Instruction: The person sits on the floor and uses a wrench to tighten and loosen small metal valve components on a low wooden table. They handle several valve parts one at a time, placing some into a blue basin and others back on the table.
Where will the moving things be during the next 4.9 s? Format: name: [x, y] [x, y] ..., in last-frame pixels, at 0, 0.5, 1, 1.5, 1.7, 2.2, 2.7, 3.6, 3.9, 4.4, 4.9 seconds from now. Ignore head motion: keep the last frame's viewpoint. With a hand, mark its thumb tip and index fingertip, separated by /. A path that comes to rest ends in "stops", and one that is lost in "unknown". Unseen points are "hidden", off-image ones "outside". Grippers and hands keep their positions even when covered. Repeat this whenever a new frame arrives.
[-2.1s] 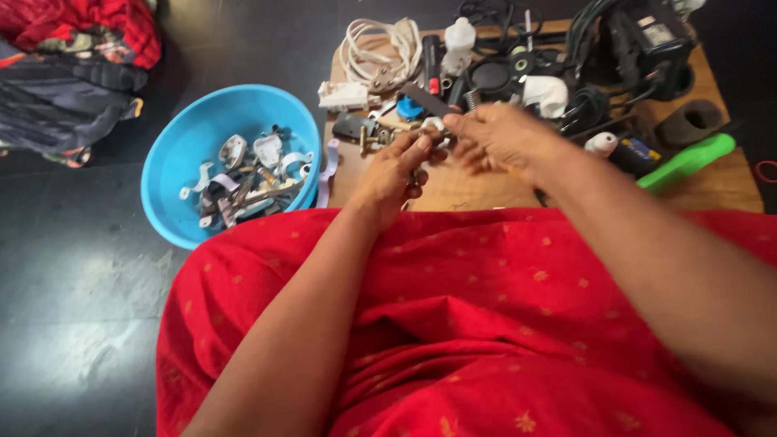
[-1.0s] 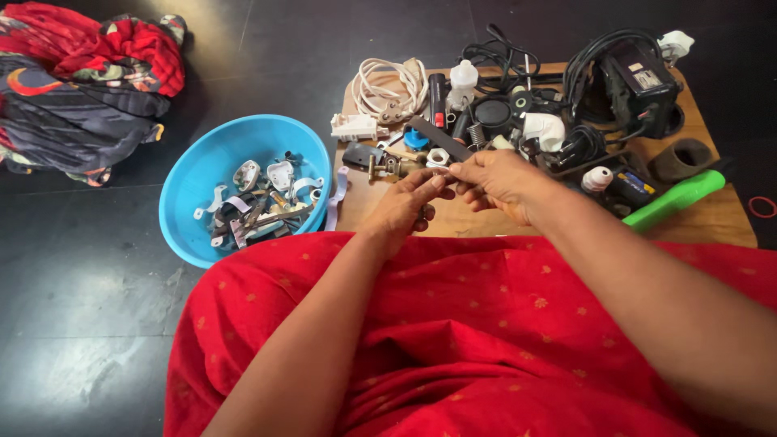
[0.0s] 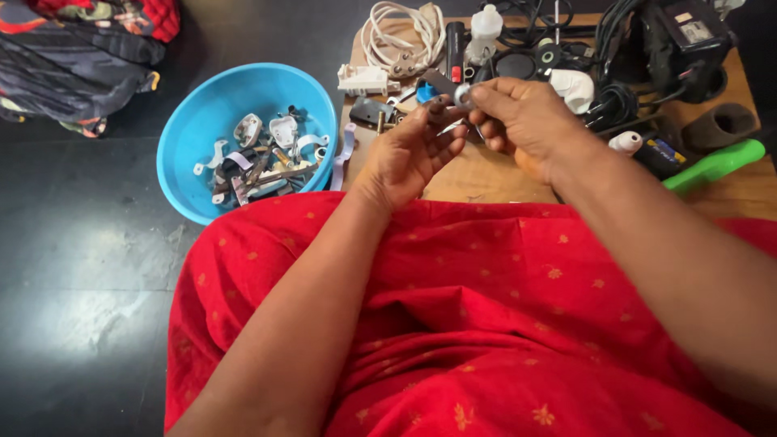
dark brown round metal valve part: [439, 112] [445, 123] [379, 138] [369, 78] [386, 112] [384, 108] [383, 105] [450, 99] [449, 110] stops
small silver metal nut: [463, 95] [457, 109] [548, 107] hidden hidden hidden hidden hidden hidden hidden hidden
left hand: [419, 107]/[446, 100] [433, 118]/[453, 117] [364, 121]/[378, 134] [357, 62]/[368, 70] [383, 90]/[392, 90] [473, 145]/[471, 146] [363, 80]/[364, 74] [431, 86]/[444, 85] [435, 98]/[451, 99] stops
right hand: [474, 91]/[469, 100] [470, 107]/[470, 121] [546, 104]/[550, 112] [525, 117]/[522, 112] [486, 117]/[478, 112] [491, 114]/[488, 125] [401, 107]/[396, 102] [446, 116]/[459, 80] [446, 124]/[451, 91] stops

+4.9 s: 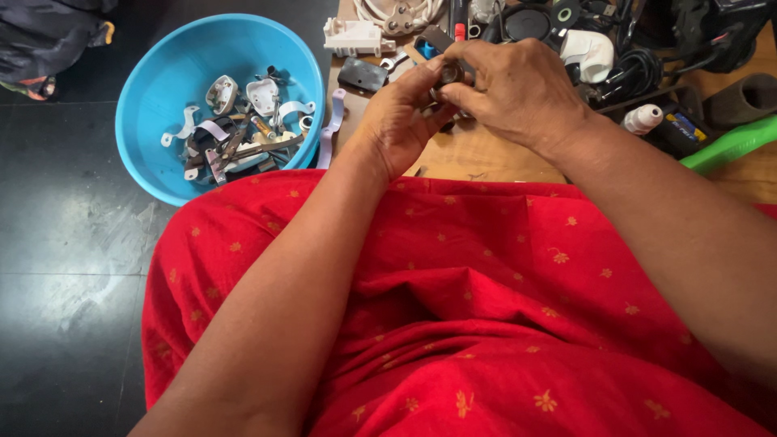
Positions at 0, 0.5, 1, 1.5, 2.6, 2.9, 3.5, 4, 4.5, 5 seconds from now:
dark brown round metal valve part: [449, 75] [444, 79] [444, 79] [447, 80] [442, 85] [438, 86] [437, 84] [443, 89] stops
right hand: [447, 91]/[449, 55] [441, 98]/[442, 63] [445, 96]/[445, 61] [446, 97]/[444, 62] [443, 89]/[453, 57] [494, 65]/[489, 77] [485, 59]/[476, 62] [465, 70]/[461, 65] stops

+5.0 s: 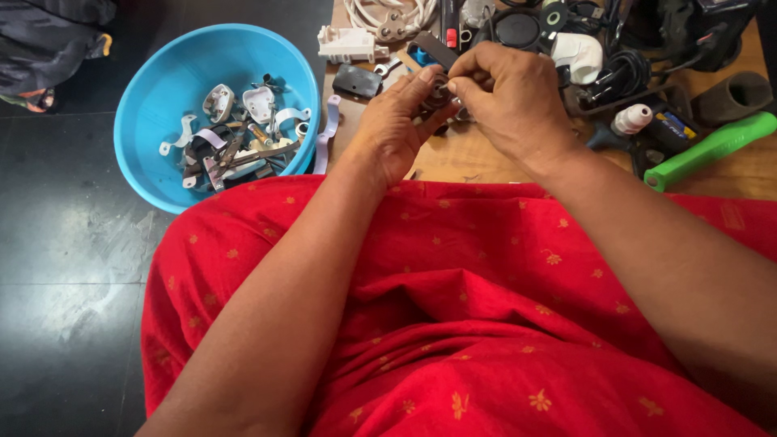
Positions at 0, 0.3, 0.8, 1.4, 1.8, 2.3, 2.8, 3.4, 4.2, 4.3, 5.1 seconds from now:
dark brown round metal valve part: [438, 91] [439, 92] [446, 88] [449, 82] [449, 83] [448, 91] [450, 93] [451, 94] [453, 99] [454, 100] [455, 108]
left hand: [427, 71]/[440, 74] [427, 73]/[441, 73] [428, 91]/[441, 71] [440, 90]/[438, 59] [441, 93]/[440, 67] [439, 92]/[444, 75] [439, 94]/[443, 79] [433, 93]/[440, 80] [437, 99]/[443, 89] [439, 102]/[445, 94] [442, 109]/[448, 102]
right hand: [452, 78]/[453, 72] [450, 81]/[452, 77] [460, 76]/[464, 73] [467, 63]/[469, 72] [465, 63]/[480, 85] [465, 48]/[479, 95] [468, 79]/[468, 84] [463, 78]/[463, 72] [464, 87]/[463, 87] [468, 85]/[470, 95] [469, 94]/[472, 100]

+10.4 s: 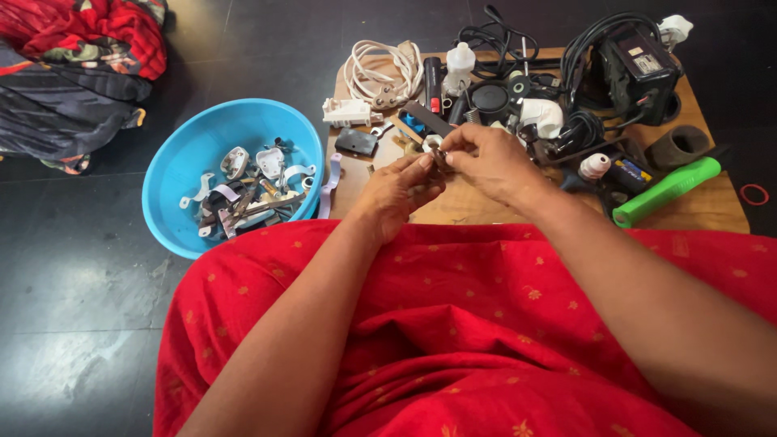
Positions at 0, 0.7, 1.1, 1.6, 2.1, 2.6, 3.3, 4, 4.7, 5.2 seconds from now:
right hand: [449, 155]/[449, 150] [450, 154]/[455, 152] [450, 152]/[461, 155] [449, 152]/[458, 154] [449, 152]/[456, 154] [447, 151]/[457, 158] [448, 159]/[445, 156] [448, 160]/[452, 159] [450, 164]/[450, 167] [448, 156]/[447, 159]

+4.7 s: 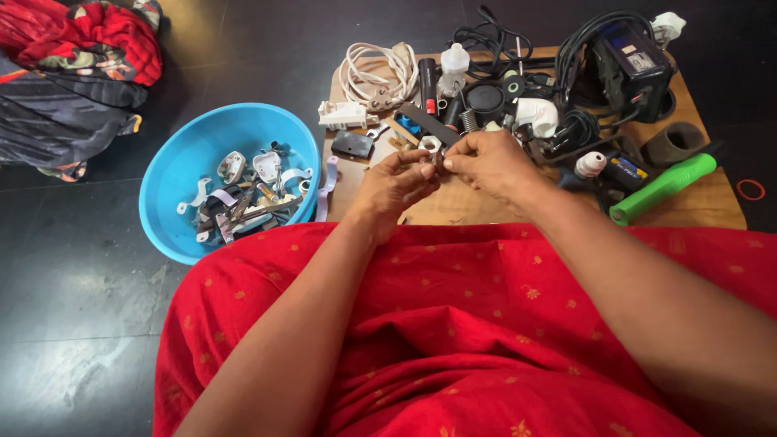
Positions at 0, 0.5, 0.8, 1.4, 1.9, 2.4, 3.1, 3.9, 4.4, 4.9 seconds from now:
dark brown round metal valve part: [438, 163] [435, 158] [437, 161] [428, 162] [436, 172] [428, 162] [437, 158] [436, 158] [385, 149] [308, 131]
left hand: [427, 169]/[425, 157] [423, 159]/[424, 152] [427, 164]/[426, 153] [413, 157]/[420, 160] [425, 168]/[428, 163] [412, 154]/[419, 157] [427, 164]/[428, 149] [428, 167]/[428, 150] [398, 149]/[395, 141] [285, 124]/[304, 119]
right hand: [448, 163]/[449, 166] [446, 154]/[445, 158] [448, 157]/[451, 159] [441, 161]/[440, 156] [446, 167]/[447, 174] [431, 178]/[427, 145] [449, 146]/[451, 154] [452, 158]/[456, 156] [473, 127]/[471, 128] [540, 118]/[543, 120]

